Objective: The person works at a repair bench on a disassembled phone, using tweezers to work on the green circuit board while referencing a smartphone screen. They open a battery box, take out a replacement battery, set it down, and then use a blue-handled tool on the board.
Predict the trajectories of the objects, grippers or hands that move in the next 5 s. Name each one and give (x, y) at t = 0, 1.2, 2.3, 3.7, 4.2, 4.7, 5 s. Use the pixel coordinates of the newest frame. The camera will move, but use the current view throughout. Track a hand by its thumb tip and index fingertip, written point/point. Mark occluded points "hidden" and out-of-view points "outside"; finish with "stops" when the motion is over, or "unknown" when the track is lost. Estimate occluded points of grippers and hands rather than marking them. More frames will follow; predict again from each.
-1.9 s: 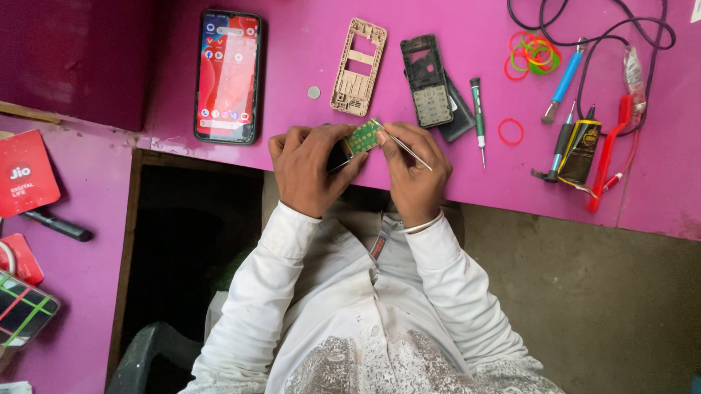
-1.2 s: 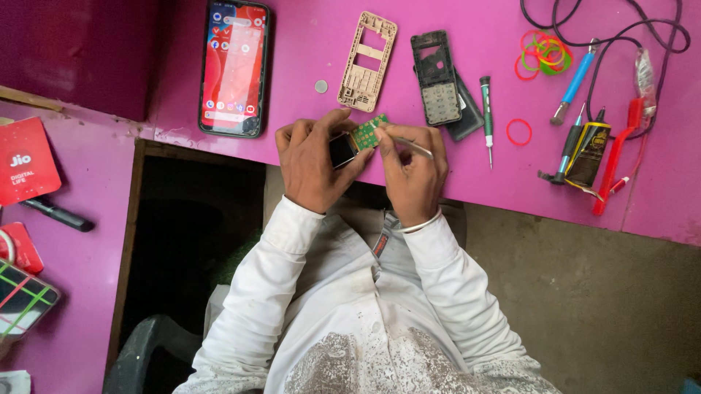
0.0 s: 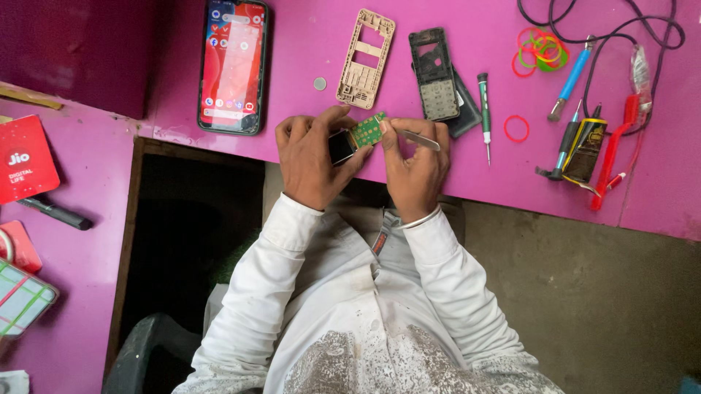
metal tweezers: (416, 138) (401, 143) (412, 138) (406, 145) (409, 143) (396, 147) (408, 142)
right hand: (379, 128)/(391, 127) (376, 130)/(387, 129) (379, 129)/(391, 127) (376, 142)/(382, 131) (380, 137)/(386, 127) stops

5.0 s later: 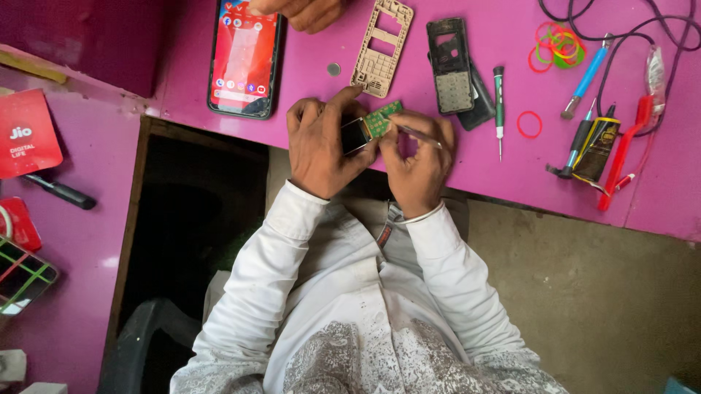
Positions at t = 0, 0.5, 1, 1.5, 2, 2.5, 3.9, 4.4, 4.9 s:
metal tweezers: (417, 135) (416, 134) (407, 138) (414, 135) (419, 133) (411, 134) (415, 136) (410, 137) (404, 140)

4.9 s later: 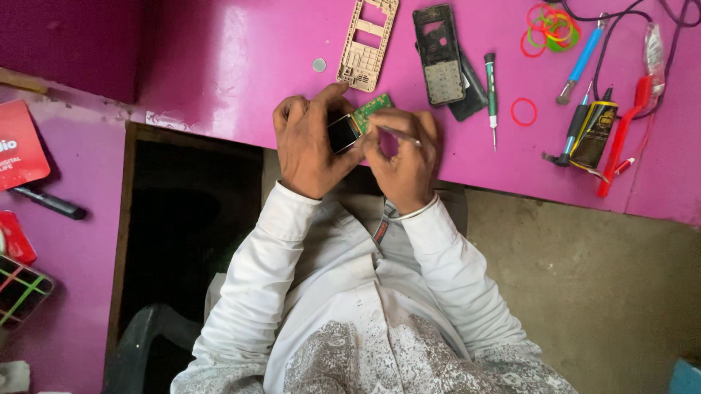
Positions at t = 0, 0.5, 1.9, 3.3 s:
green circuit board with screen: (357, 121) (343, 124) (375, 143) (388, 143)
metal tweezers: (398, 134) (374, 125) (428, 146) (435, 148)
left hand: (365, 134)/(341, 83) (353, 143)/(328, 86) (381, 159)/(363, 108) (397, 160)/(380, 110)
right hand: (376, 124)/(383, 115) (360, 127)/(368, 118) (401, 138)/(411, 130) (411, 142)/(417, 134)

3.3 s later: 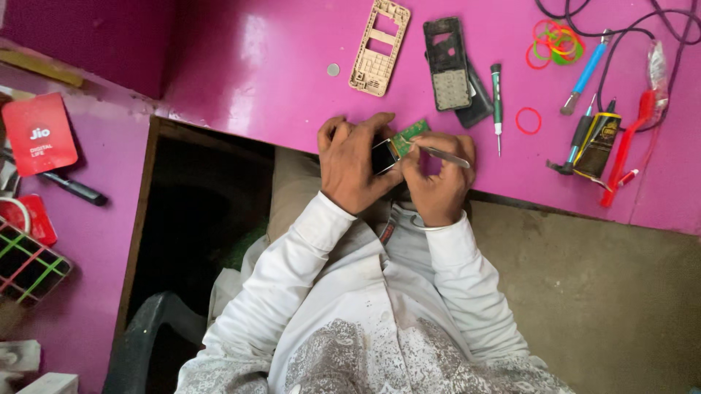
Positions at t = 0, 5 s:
left hand: (403, 165)/(389, 115) (100, 338)/outside
right hand: (418, 148)/(424, 140) (227, 227)/(233, 107)

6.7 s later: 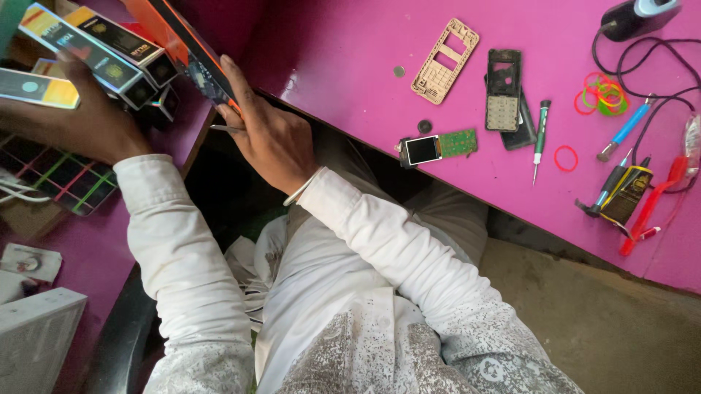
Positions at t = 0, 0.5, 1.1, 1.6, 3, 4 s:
metal tweezers: (226, 128) (254, 143) (361, 109) (383, 130) (439, 187) (494, 181)
orange battery box: (186, 49) (200, 55) (271, 142) (251, 119) (383, 78) (436, 108)
right hand: (209, 99)/(216, 40) (242, 120)/(250, 73) (331, 114)/(306, 98) (345, 129)/(339, 122) (409, 169)/(409, 137) (451, 171)/(457, 129)

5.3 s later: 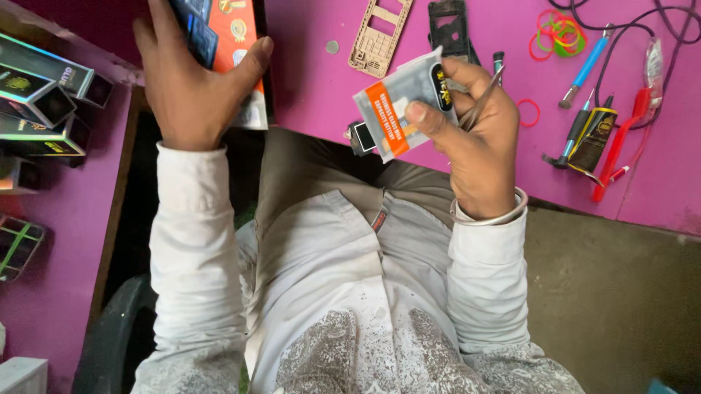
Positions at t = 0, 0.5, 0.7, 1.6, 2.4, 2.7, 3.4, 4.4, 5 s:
metal tweezers: (482, 100) (466, 114) (457, 119) (422, 136) (415, 136) (412, 136) (557, 169) (586, 156) (565, 156)
translucent battery pouch with orange stripe: (405, 105) (387, 115) (380, 134) (379, 117) (383, 107) (369, 96) (361, 204) (367, 212) (363, 207)
black Nexsa replacement battery: (405, 105) (387, 115) (380, 134) (379, 122) (382, 122) (382, 124) (440, 128) (446, 121) (437, 120)
left hand: (268, 53)/outside (369, 127)/(372, 106) (354, 150)/(363, 124) (356, 87)/(351, 57) (389, 75)/(379, 51) (327, 50)/(325, 30) (390, 150)/(398, 152) (400, 166)/(414, 157) (390, 160)/(409, 149)
right hand: (412, 105)/(431, 62) (402, 111)/(417, 95) (412, 140)/(420, 107) (387, 142)/(389, 122) (384, 139)/(374, 122) (371, 134)/(377, 140) (458, 136)/(513, 86) (482, 101)/(510, 89) (470, 104)/(498, 92)

